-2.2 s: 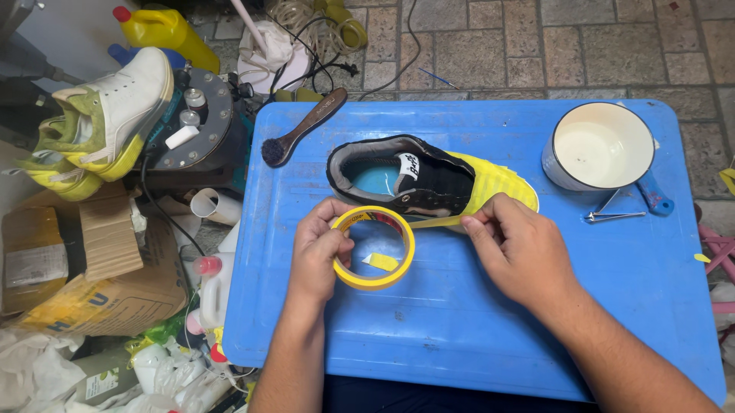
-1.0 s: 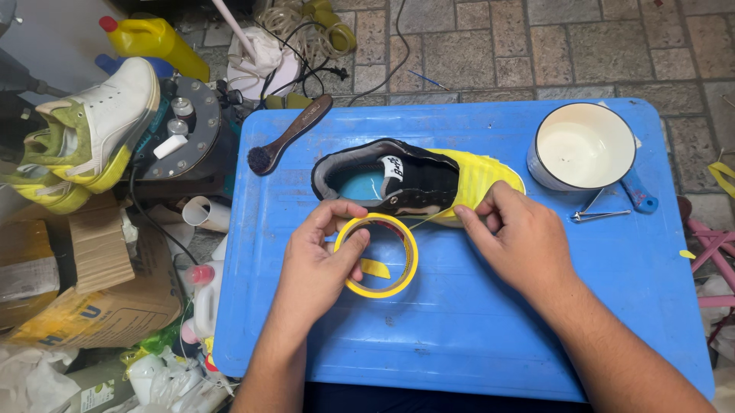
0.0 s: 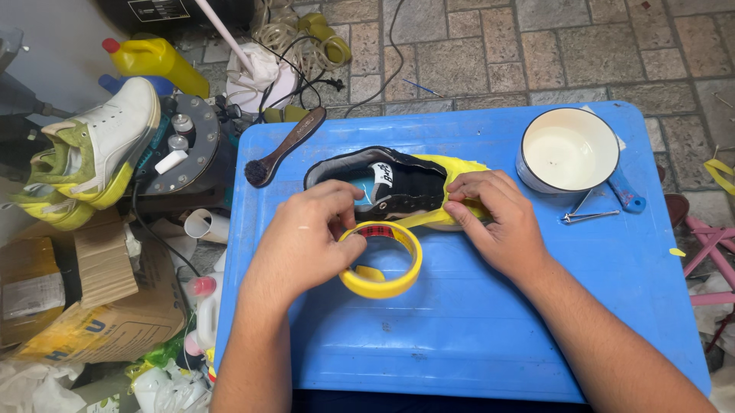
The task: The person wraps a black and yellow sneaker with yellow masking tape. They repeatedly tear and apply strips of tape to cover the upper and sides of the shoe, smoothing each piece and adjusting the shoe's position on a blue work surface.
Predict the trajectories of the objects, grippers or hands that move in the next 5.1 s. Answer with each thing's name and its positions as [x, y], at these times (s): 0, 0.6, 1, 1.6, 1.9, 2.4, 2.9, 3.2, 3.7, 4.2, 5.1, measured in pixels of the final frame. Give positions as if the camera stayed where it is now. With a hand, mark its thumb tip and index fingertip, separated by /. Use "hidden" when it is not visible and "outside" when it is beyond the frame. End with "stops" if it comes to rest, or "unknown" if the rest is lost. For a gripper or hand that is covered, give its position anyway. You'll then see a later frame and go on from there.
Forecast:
black sneaker covered in yellow tape: [410, 189] [409, 185] [401, 187] [391, 197] [396, 215] [396, 210] [394, 211] [391, 212] [392, 212] [385, 213] [386, 214]
roll of yellow masking tape: [380, 259] [370, 257] [374, 260] [364, 265] [349, 223] [343, 211] [327, 221] [310, 220] [269, 223] [259, 212] [260, 206]
left hand: [356, 240]/[344, 228] [353, 233]/[346, 219] [357, 237]/[345, 222] [342, 239]/[335, 225] [338, 199]/[340, 202] [338, 181]/[337, 202] [287, 272]/[289, 212] [285, 261]/[273, 219] [272, 254]/[231, 232] [270, 232]/[229, 218] [278, 220]/[233, 218]
right hand: [451, 207]/[460, 199] [427, 219]/[442, 175] [412, 225]/[404, 187] [394, 228]/[413, 195] [393, 209]/[408, 181] [394, 198]/[410, 181] [395, 198]/[412, 175] [394, 200]/[410, 178] [396, 203]/[412, 180] [395, 200]/[406, 180] [396, 204]/[405, 181]

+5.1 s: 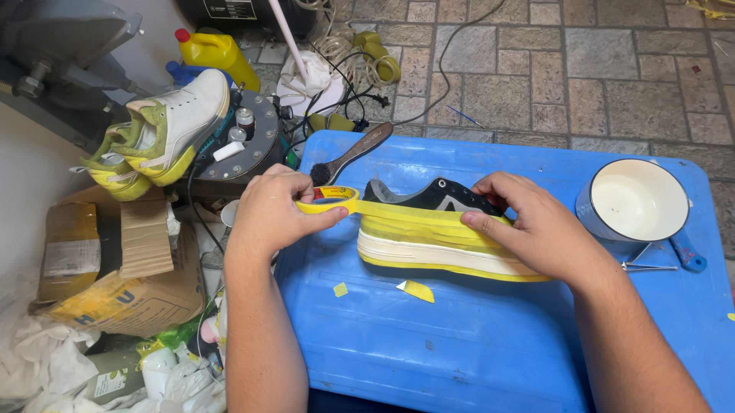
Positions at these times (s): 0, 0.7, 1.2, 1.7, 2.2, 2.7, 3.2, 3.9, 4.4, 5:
black sneaker covered in yellow tape: [452, 228] [465, 220] [472, 222] [480, 208] [487, 199] [502, 189] [497, 190] stops
roll of yellow masking tape: [326, 201] [348, 224] [361, 257] [366, 268] [380, 275] [403, 272] [392, 263] [396, 261] [406, 264] [410, 262]
left hand: [342, 217]/[298, 208] [360, 248]/[354, 211] [387, 257]/[385, 220] [406, 262]/[388, 233] [426, 265]/[399, 242] [423, 251]/[425, 235] [412, 239]/[420, 232] [411, 227]/[413, 237] [419, 234]/[422, 246] [425, 228]/[435, 234]
right hand: [468, 219]/[475, 198] [483, 230]/[503, 198] [495, 232]/[511, 200] [482, 241]/[486, 208] [450, 237]/[446, 229] [458, 254]/[459, 232] [455, 259]/[468, 234] [462, 268]/[479, 244] [468, 277]/[481, 258] [457, 266]/[474, 241]

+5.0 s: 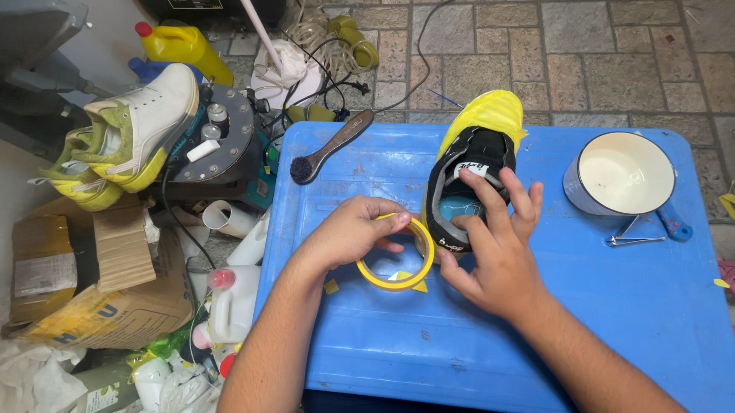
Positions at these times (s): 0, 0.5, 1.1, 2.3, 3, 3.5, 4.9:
black sneaker covered in yellow tape: [475, 172] [476, 172] [465, 184] [460, 179] [465, 183] [451, 209] [431, 225]
roll of yellow masking tape: [395, 251] [399, 258] [404, 255] [401, 235] [395, 197] [404, 199] [359, 170]
left hand: [409, 216]/[419, 222] [413, 236]/[417, 227] [408, 230]/[405, 229] [403, 207]/[400, 208] [385, 175]/[380, 160] [361, 209]/[383, 162] [393, 191]/[370, 164]
right hand: [442, 252]/[458, 225] [448, 260]/[457, 232] [471, 277]/[490, 262] [449, 258]/[461, 237] [484, 263]/[494, 245] [522, 256]/[512, 245] [503, 255]/[511, 251]

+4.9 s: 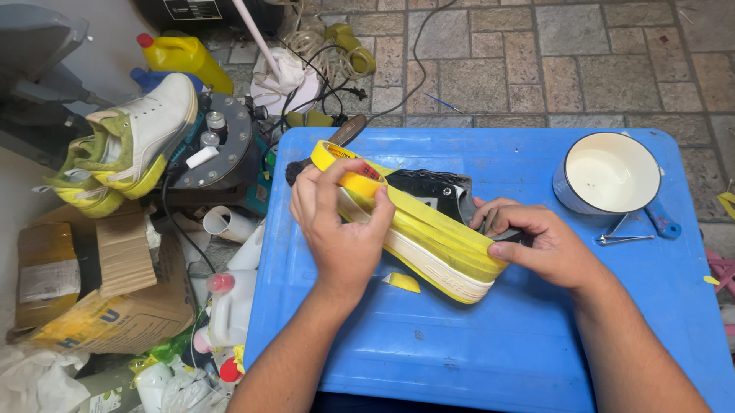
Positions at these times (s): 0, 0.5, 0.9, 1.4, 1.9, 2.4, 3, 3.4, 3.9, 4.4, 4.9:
black sneaker covered in yellow tape: [423, 224] [424, 221] [424, 222] [421, 220] [418, 219] [438, 209] [446, 205] [444, 207] stops
roll of yellow masking tape: [348, 170] [350, 164] [352, 164] [352, 163] [354, 162] [369, 198] [395, 248] [379, 252] [367, 255] [369, 276] [371, 297]
left hand: [382, 190]/[358, 164] [417, 197]/[374, 176] [429, 207]/[366, 169] [432, 210]/[367, 169] [385, 180]/[376, 157] [395, 225]/[357, 214] [429, 285]/[417, 227] [415, 285]/[397, 226] [392, 284]/[371, 219] [400, 269]/[397, 249] [414, 253]/[395, 257]
right hand: [492, 251]/[500, 247] [485, 242]/[500, 245] [485, 240]/[498, 244] [448, 224]/[474, 226] [430, 206]/[468, 199] [451, 200]/[473, 171] [465, 211]/[453, 173] [455, 221]/[450, 185] [449, 223]/[449, 189] [448, 225]/[449, 190] [448, 230]/[450, 192]

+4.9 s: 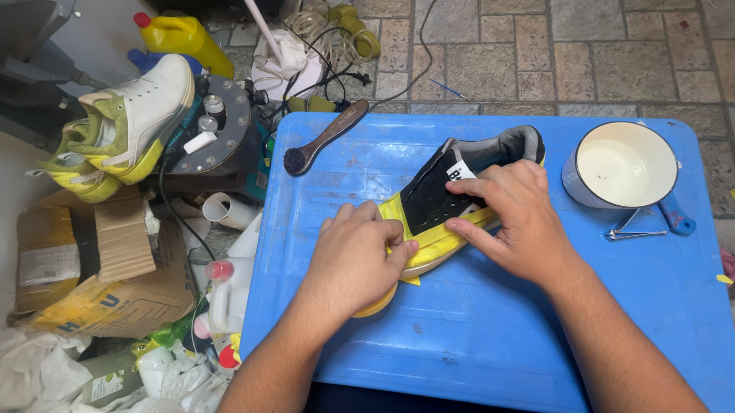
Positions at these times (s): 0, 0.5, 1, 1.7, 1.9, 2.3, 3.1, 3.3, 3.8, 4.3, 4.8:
roll of yellow masking tape: [370, 293] [375, 291] [381, 292] [386, 282] [379, 277] [372, 280] [370, 272] [372, 276] stops
small blade with yellow taped grip: [412, 280] [412, 280] [412, 280] [423, 290] [426, 292] [431, 296] [414, 255] [410, 254] stops
left hand: [414, 248]/[395, 253] [417, 248]/[400, 252] [416, 248]/[393, 249] [421, 280]/[403, 238] [398, 278]/[397, 245] [389, 271]/[387, 247] [384, 259]/[370, 234] [386, 261]/[374, 236] [383, 262]/[373, 239] stops
right hand: [450, 226]/[454, 187] [445, 239]/[455, 189] [445, 240]/[458, 192] [444, 303]/[439, 284] [423, 303]/[421, 282] [431, 310]/[438, 288] [421, 275]/[425, 261] stops

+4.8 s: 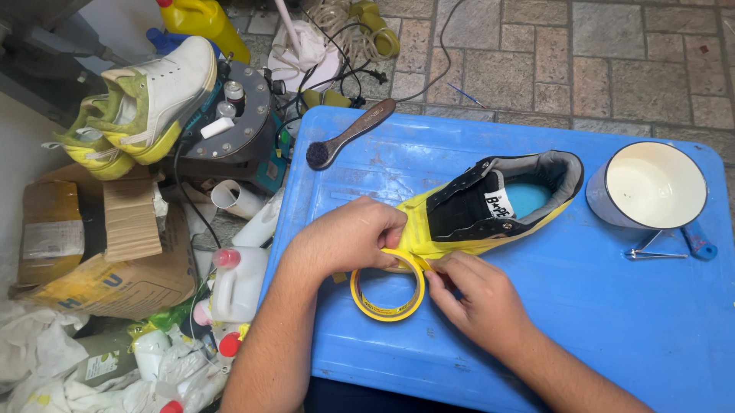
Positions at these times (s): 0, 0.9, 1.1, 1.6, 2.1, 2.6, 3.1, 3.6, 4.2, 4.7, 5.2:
black sneaker covered in yellow tape: [473, 212] [475, 214] [475, 214] [469, 214] [472, 211] [469, 210] [463, 216] [460, 183] [483, 170] stops
roll of yellow masking tape: [387, 285] [340, 222] [341, 220] [341, 220] [341, 220] [341, 220] [341, 220] [322, 217] [418, 252] [583, 313] [592, 296]
small blade with yellow taped grip: [424, 264] [474, 322] [477, 321] [477, 321] [477, 321] [477, 321] [477, 321] [477, 321] [477, 321] [477, 321] hidden
left hand: [391, 268]/[384, 246] [344, 201]/[335, 176] [417, 238]/[404, 166] [422, 257]/[412, 198] [440, 261]/[440, 210] [465, 256]/[453, 234] [426, 230]/[437, 201] [319, 194]/[326, 162] [380, 238]/[366, 221] [513, 304]/[507, 283] [528, 301]/[526, 284]
right hand: [431, 280]/[435, 270] [497, 333]/[473, 316] [523, 316]/[511, 291] [492, 240]/[516, 211] [493, 243]/[514, 211] [480, 249]/[508, 211] [523, 295]/[528, 237] [461, 279]/[493, 237] [487, 272]/[519, 232] [551, 347]/[547, 319] [555, 334]/[557, 309]

